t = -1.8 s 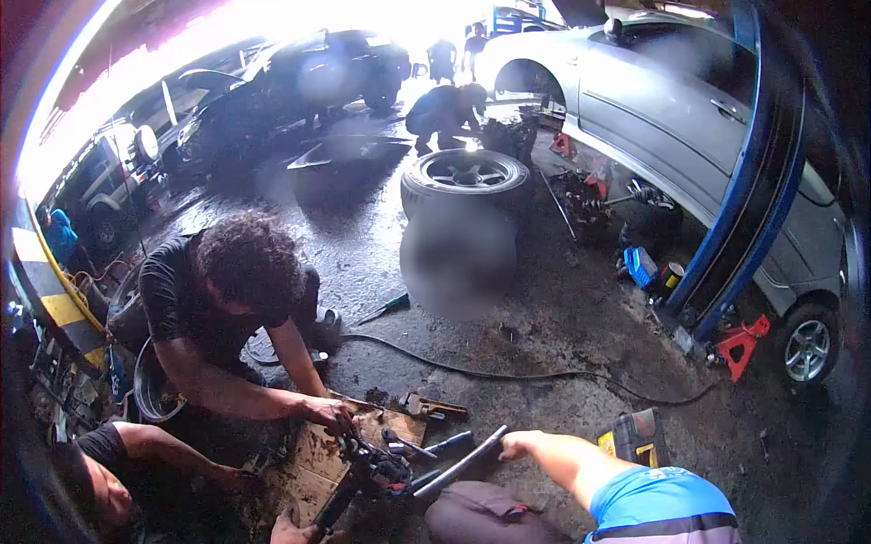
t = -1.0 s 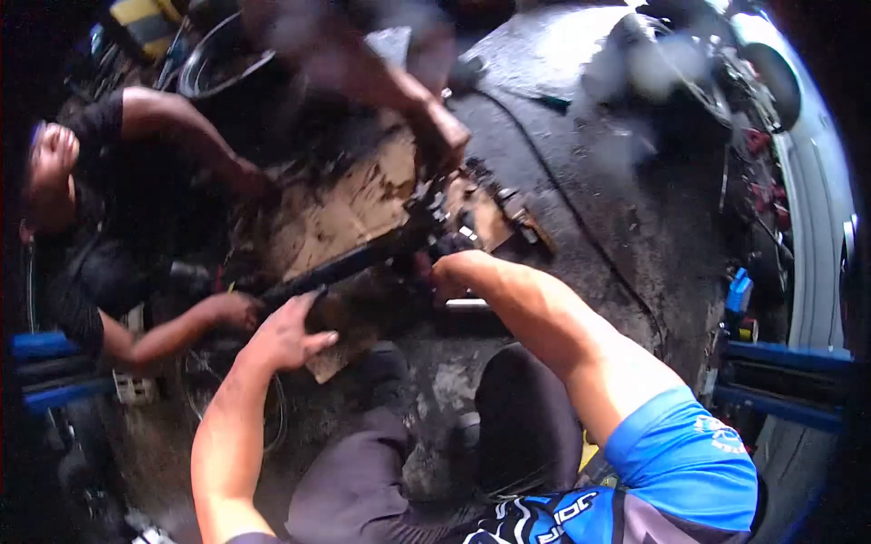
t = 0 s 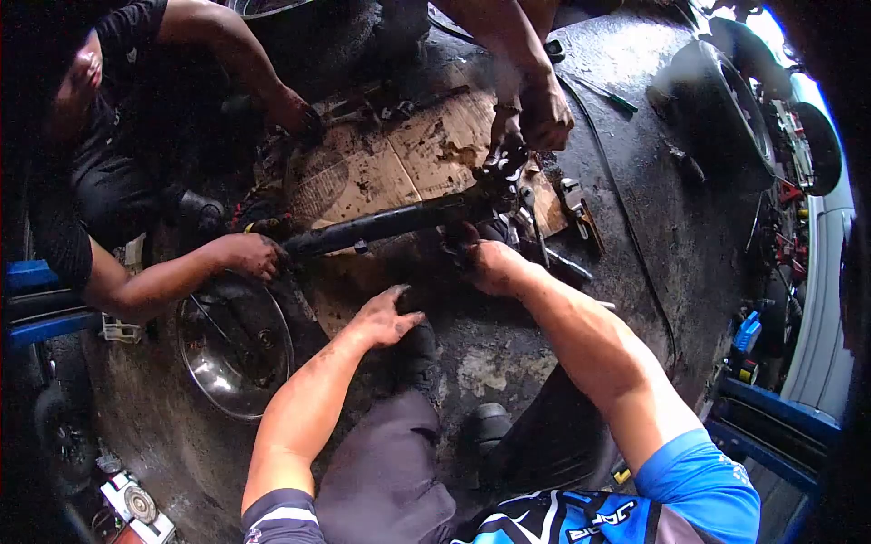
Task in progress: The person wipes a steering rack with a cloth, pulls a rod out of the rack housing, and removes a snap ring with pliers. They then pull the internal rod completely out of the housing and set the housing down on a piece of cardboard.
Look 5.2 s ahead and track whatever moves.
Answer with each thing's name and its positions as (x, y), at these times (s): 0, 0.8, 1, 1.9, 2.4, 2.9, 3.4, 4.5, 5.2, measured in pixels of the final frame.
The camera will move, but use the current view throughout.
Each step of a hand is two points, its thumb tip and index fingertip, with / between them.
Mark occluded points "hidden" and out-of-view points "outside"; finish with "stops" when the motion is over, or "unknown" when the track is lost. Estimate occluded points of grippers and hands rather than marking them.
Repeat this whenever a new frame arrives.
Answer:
dark blue and red cloth: (463, 245) (483, 247) (483, 248) (489, 238) (494, 238) (490, 237) (487, 236) (477, 236) (475, 241)
left hand: (422, 316)/(405, 289) (360, 312)/(339, 287) (362, 311)/(339, 288) (362, 313)/(341, 286) stops

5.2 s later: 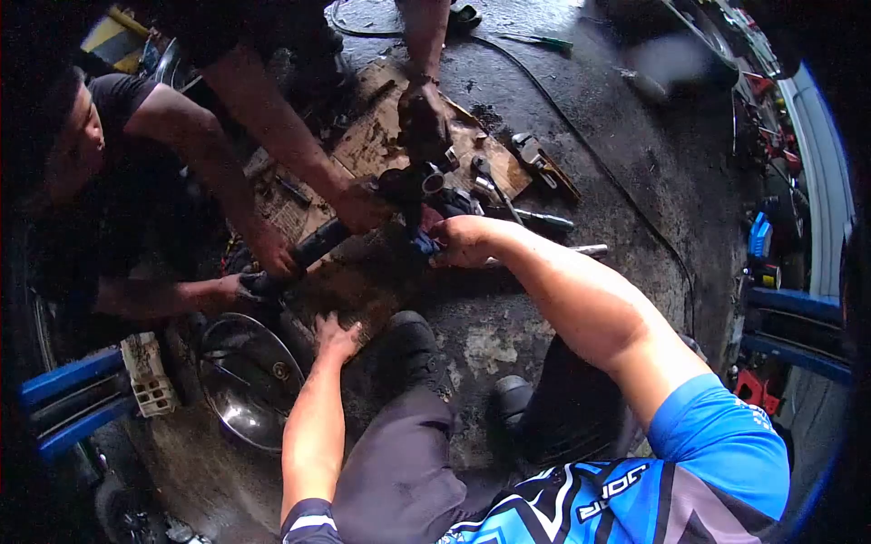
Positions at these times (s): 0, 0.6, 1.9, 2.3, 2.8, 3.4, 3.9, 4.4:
right hand: (439, 264)/(434, 244) (435, 259)/(436, 237) (428, 202)/(418, 160) (424, 203)/(424, 175) (442, 216)/(446, 197) (429, 204)/(436, 193) (410, 181)/(410, 171) (448, 220)/(449, 208)

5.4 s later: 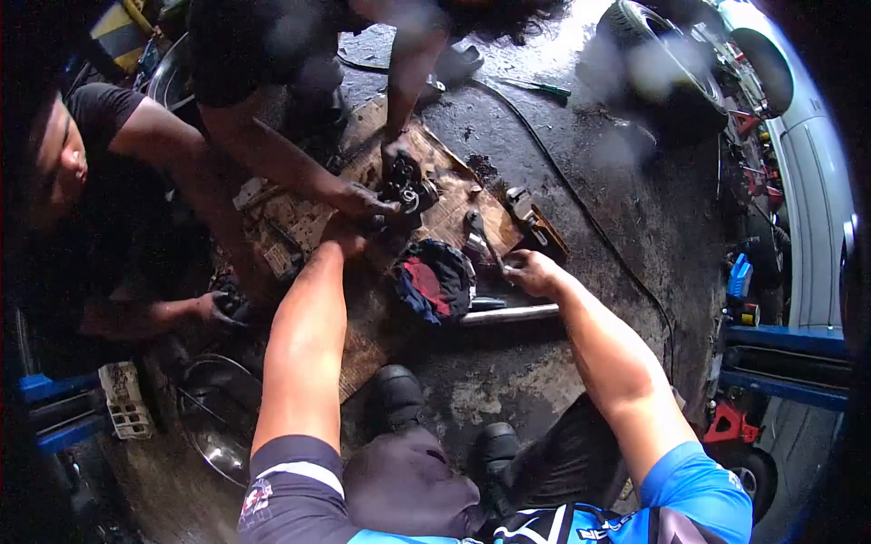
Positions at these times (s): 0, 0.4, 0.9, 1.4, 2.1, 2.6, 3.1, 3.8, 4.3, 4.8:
black steering rack: (331, 248) (335, 231) (328, 247) (334, 266) (322, 243) (326, 245) (314, 230) (307, 256) stops
dark blue and red cloth: (434, 280) (434, 280) (434, 280) (434, 280) (434, 280) (434, 280) (434, 280) (417, 276) (426, 273) (413, 269)
left hand: (374, 242)/(372, 213) (381, 199)/(365, 194) (382, 208)/(363, 198) (380, 258)/(366, 224) (354, 228)/(340, 205) (352, 238)/(354, 228) (348, 232)/(327, 204) (339, 396)/(326, 373) (337, 408)/(319, 388) (346, 398)/(329, 381)
right hand: (503, 271)/(507, 257) (525, 274)/(533, 258) (504, 274)/(514, 258) (504, 274)/(512, 257) (511, 275)/(521, 256) (513, 273)/(523, 255) (489, 272)/(497, 256) (410, 309)/(418, 278) (419, 291)/(414, 274) (423, 288)/(424, 278)

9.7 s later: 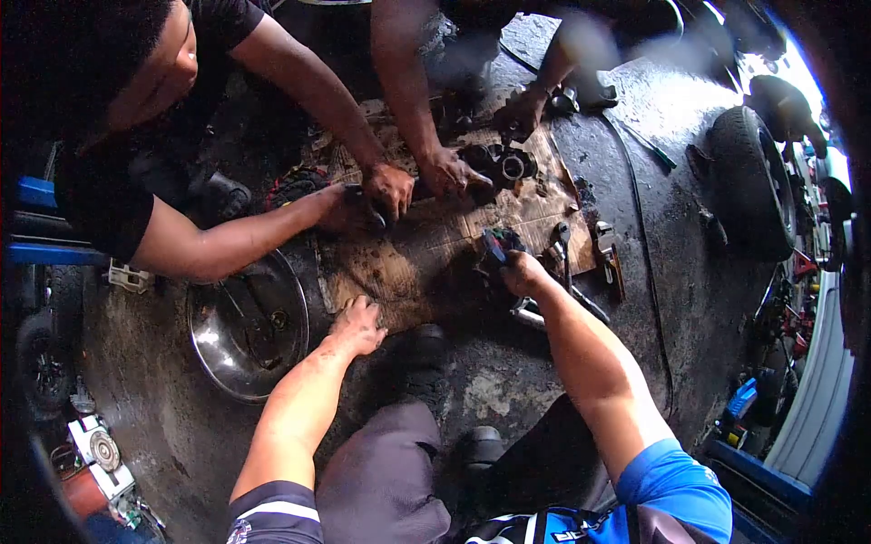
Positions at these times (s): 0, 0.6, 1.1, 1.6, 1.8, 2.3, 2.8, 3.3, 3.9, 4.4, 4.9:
black steering rack: (418, 192) (418, 192) (418, 192) (418, 192) (418, 192) (418, 192) (393, 193) (365, 197) (398, 198) (397, 199) (440, 199)
dark blue and red cloth: (498, 252) (483, 245) (429, 276) (446, 270) (486, 251) (472, 206) (435, 188) (437, 186) (457, 192) (471, 194) (496, 220)
left hand: (383, 328)/(375, 307) (416, 307)/(406, 272) (427, 301)/(437, 281) (442, 295)/(430, 257) (389, 296)/(370, 266) (371, 311)/(349, 281) (369, 313)/(351, 296) (337, 360)/(323, 349) (339, 319)/(325, 302) (323, 294)/(313, 280) (317, 232)/(314, 213)
right hand: (504, 269)/(501, 261) (478, 248)/(482, 241) (440, 292)/(433, 267) (458, 265)/(464, 249) (493, 235)/(494, 233) (461, 219)/(469, 214) (411, 179)/(406, 194) (377, 166)/(394, 174) (410, 181)/(415, 183) (439, 173)/(434, 176) (494, 188)/(488, 193)

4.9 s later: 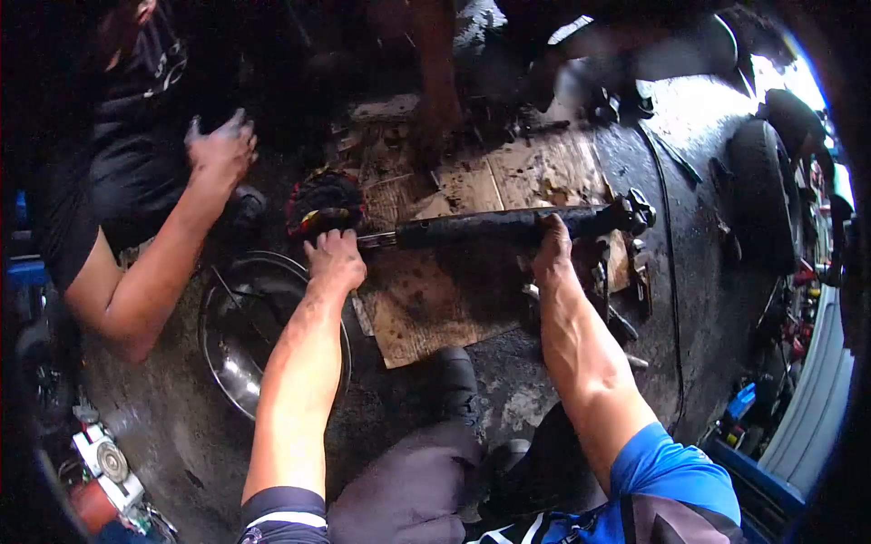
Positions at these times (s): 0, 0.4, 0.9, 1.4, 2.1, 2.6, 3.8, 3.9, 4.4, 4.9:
black steering rack: (501, 224) (503, 237) (507, 277) (401, 414) (288, 457) (277, 432) (293, 406) (301, 406) (299, 414) (290, 416)
dark blue and red cloth: (547, 241) (553, 253) (571, 260) (470, 310) (247, 393) (222, 360) (266, 331) (309, 364) (407, 450) (411, 445)
left hand: (355, 253)/(348, 229) (361, 255)/(363, 240) (356, 333)/(342, 312) (346, 508)/(330, 504) (388, 530)/(377, 527) (401, 482)/(392, 484) (425, 454)/(424, 449) (425, 453)/(426, 445) (386, 471)/(382, 454) (252, 385)/(258, 374)
right hand: (547, 208)/(539, 211) (574, 219)/(554, 214) (589, 222)/(570, 217) (434, 306)/(420, 320) (252, 420)/(254, 410) (221, 377)/(227, 378) (250, 346)/(264, 325) (298, 364)/(301, 351) (422, 472)/(417, 427) (422, 466)/(423, 436)

